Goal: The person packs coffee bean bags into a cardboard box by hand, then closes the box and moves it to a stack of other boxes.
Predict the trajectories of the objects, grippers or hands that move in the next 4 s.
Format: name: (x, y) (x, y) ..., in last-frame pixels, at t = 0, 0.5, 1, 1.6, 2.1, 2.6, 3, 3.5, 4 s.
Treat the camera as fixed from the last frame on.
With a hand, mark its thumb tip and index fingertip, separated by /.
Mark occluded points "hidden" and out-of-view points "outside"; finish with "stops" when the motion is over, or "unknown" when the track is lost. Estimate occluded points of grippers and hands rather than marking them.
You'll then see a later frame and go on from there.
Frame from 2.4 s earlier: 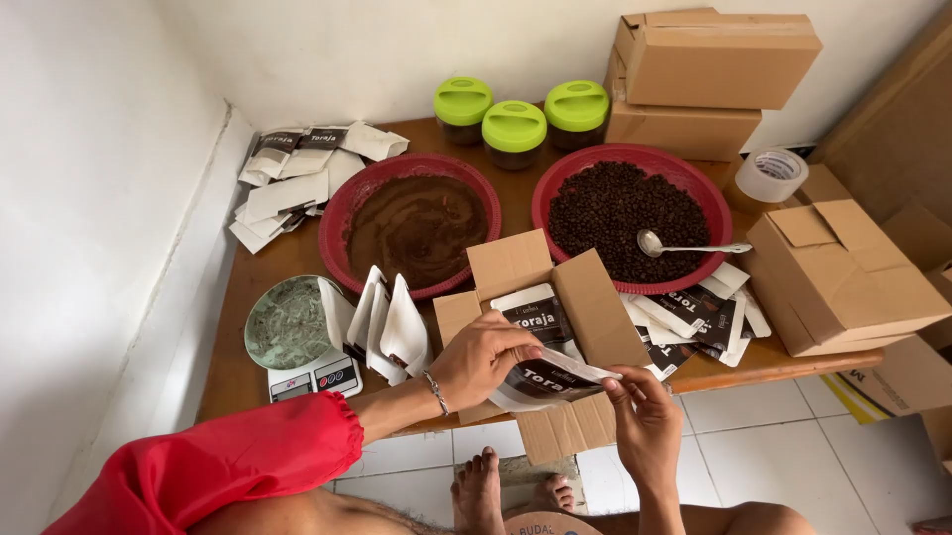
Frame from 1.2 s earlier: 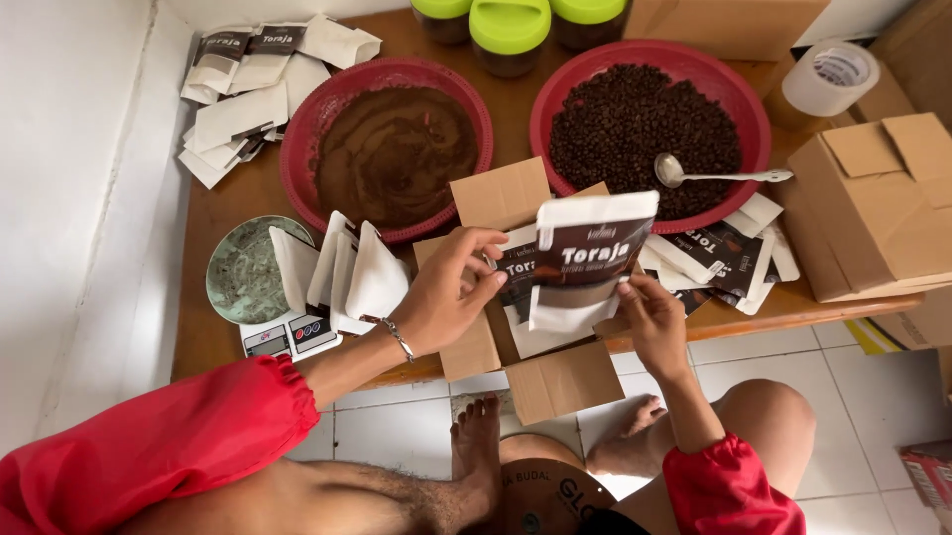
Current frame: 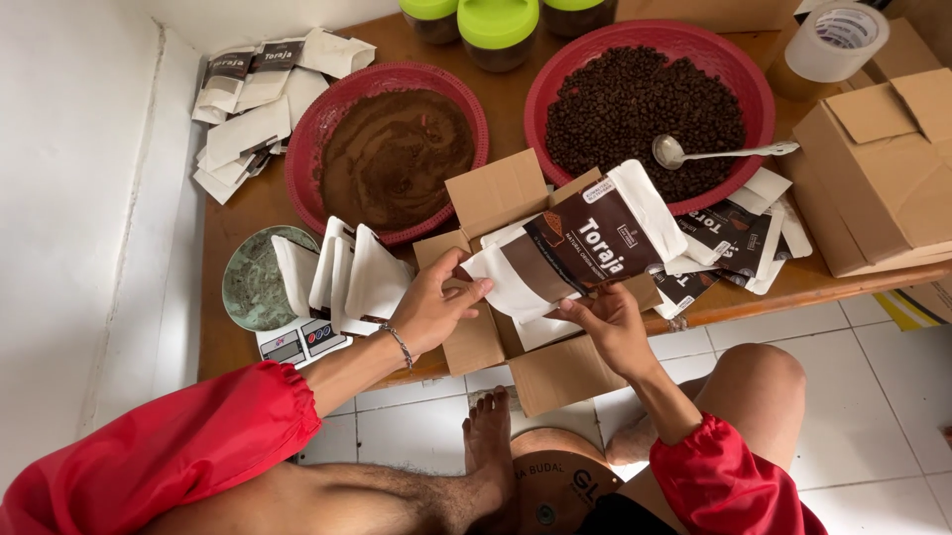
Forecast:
Toraja coffee pouch: (573, 247) (554, 293) (565, 278) (534, 277) (536, 266) (525, 275) stops
left hand: (487, 282)/(480, 268) (478, 248)/(474, 238) (498, 306)/(489, 271) (431, 360)/(436, 351) (361, 410)/(370, 400) (370, 408)/(374, 394) (516, 415)/(513, 380) (539, 399)/(544, 345) (516, 369)/(536, 338)
right hand: (562, 304)/(570, 276) (595, 298)/(589, 283) (594, 286)/(598, 275) (560, 329)/(569, 289) (521, 315)/(534, 262) (520, 317)/(532, 271) (626, 243)/(653, 211) (622, 264)/(627, 250) (619, 273)/(621, 263)

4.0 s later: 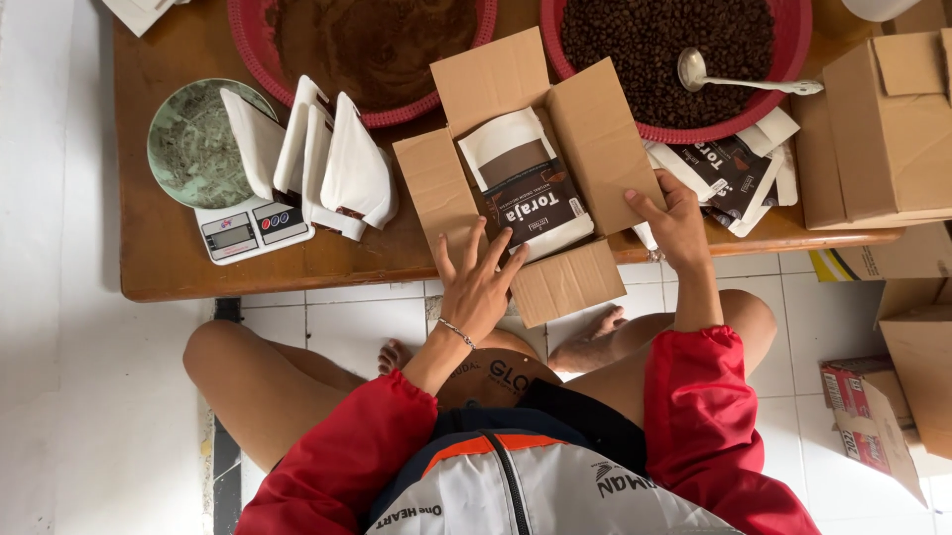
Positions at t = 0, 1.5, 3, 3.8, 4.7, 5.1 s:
Toraja coffee pouch: (525, 184) (529, 176) (539, 160) stops
left hand: (496, 281)/(523, 252) (552, 236)/(550, 195) (513, 304)/(484, 262) (491, 288)/(458, 239) (488, 266)/(439, 224) (499, 261)/(484, 219)
right hand: (622, 195)/(625, 184) (622, 198)/(626, 183) (632, 215)/(589, 195) (588, 288)/(566, 217) (570, 243)/(580, 201) (568, 227)/(586, 169)

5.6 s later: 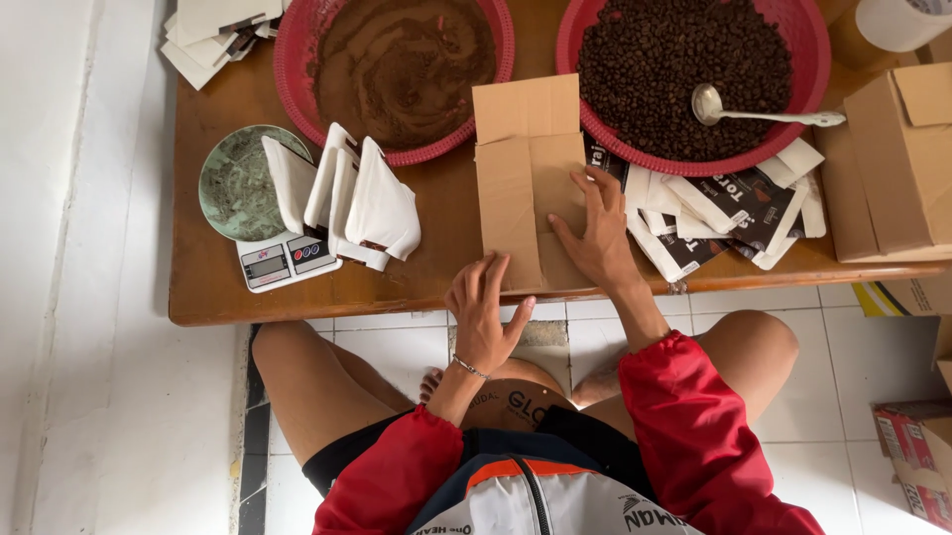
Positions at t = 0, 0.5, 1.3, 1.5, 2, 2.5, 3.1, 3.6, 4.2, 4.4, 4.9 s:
left hand: (534, 300)/(509, 257) (542, 273)/(517, 244) (541, 277)/(517, 247) (542, 278)/(519, 248) (543, 278)/(518, 249) (544, 279)/(518, 250) (546, 276)/(521, 249) (546, 273)/(522, 251) (561, 232)/(553, 186) (561, 231)/(553, 188) (560, 227)/(549, 181)
right hand: (553, 215)/(571, 174) (533, 199)/(573, 120) (578, 175)/(589, 106) (587, 175)/(589, 114) (597, 172)/(596, 109) (605, 170)/(600, 122) (574, 149)/(564, 147) (522, 196)/(542, 140) (553, 240)/(565, 175) (554, 238)/(585, 168) (562, 229)/(603, 171)

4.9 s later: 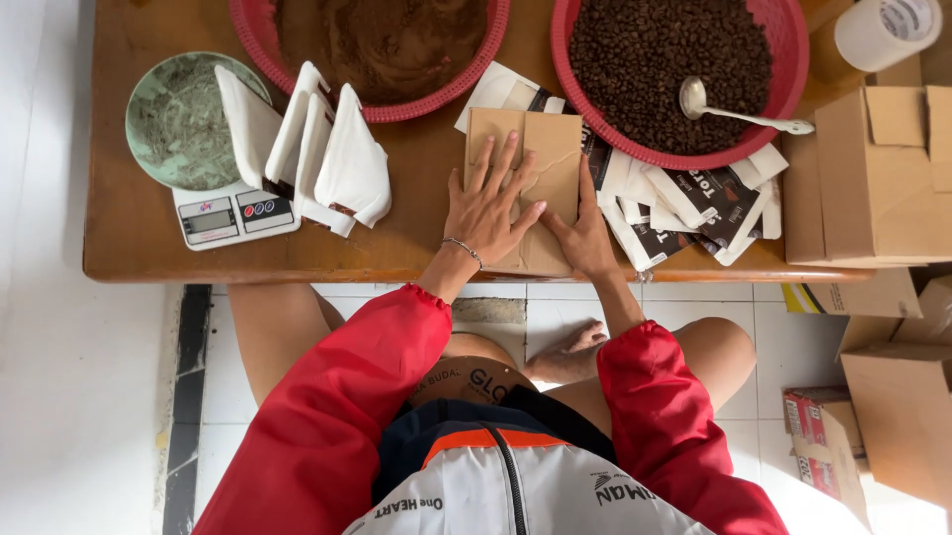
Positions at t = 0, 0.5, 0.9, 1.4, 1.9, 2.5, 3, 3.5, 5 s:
small cardboard box with interlocking flaps: (521, 190) (520, 191) (521, 189) (512, 199) (536, 195) (680, 163) (870, 142) (934, 159) outside
left hand: (541, 204)/(534, 155) (529, 194)/(534, 148) (528, 194)/(531, 159) (451, 198)/(423, 181) (506, 213)/(486, 205) (651, 241)/(615, 198) (850, 203)/(786, 182) (939, 220)/(829, 188) (903, 254)/outside
right hand: (541, 207)/(588, 150) (535, 217)/(575, 167) (536, 218)/(577, 164) (551, 223)/(575, 172) (628, 241)/(608, 194) (719, 263)/(735, 210) (849, 276)/(815, 263) (922, 285)/(922, 268) (864, 290)/(896, 274)

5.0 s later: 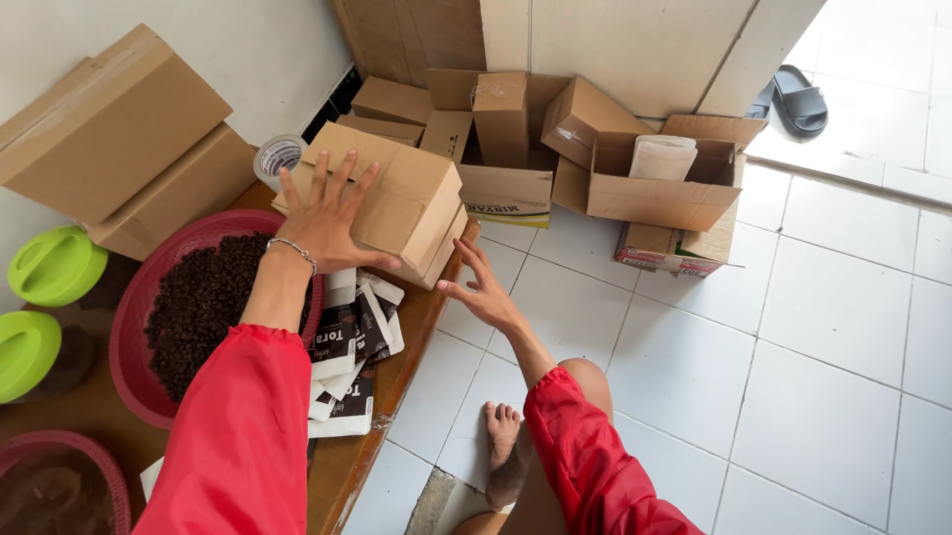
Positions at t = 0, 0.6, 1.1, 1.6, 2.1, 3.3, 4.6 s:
left hand: (400, 266)/(377, 166) (419, 228)/(382, 175) (484, 317)/(481, 242) (267, 431)/(294, 379) outside outside outside
right hand: (436, 284)/(452, 238) (467, 331)/(483, 289) (471, 347)/(465, 279) (349, 430)/(314, 341) outside outside outside

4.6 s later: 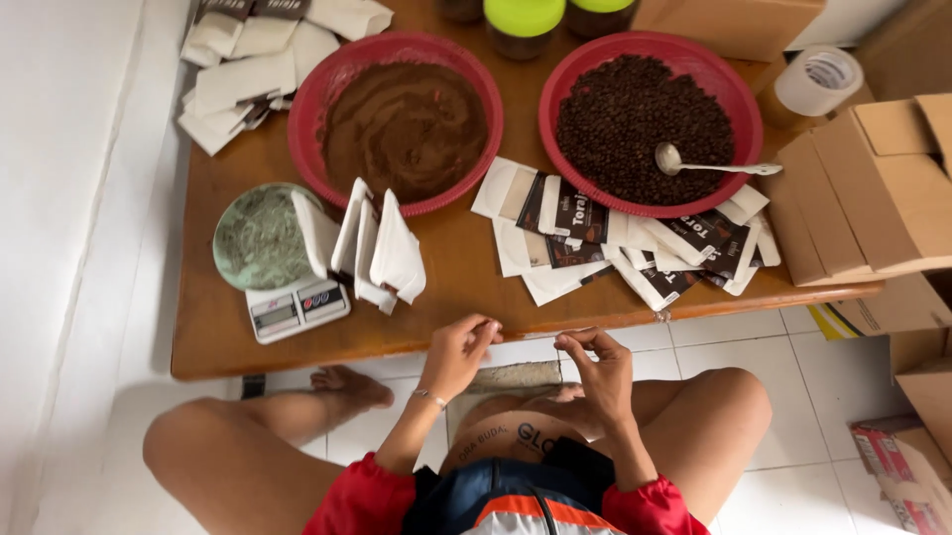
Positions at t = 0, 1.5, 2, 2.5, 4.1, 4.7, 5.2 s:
small plain cardboard box: hidden hidden hidden outside outside (685, 1) (535, 262)
left hand: (496, 326)/(498, 322) (514, 268)/(497, 249) (490, 290)/(493, 278) (491, 308)/(488, 293) (516, 267)/(496, 253) (509, 265)/(493, 235) (521, 294)/(473, 270)

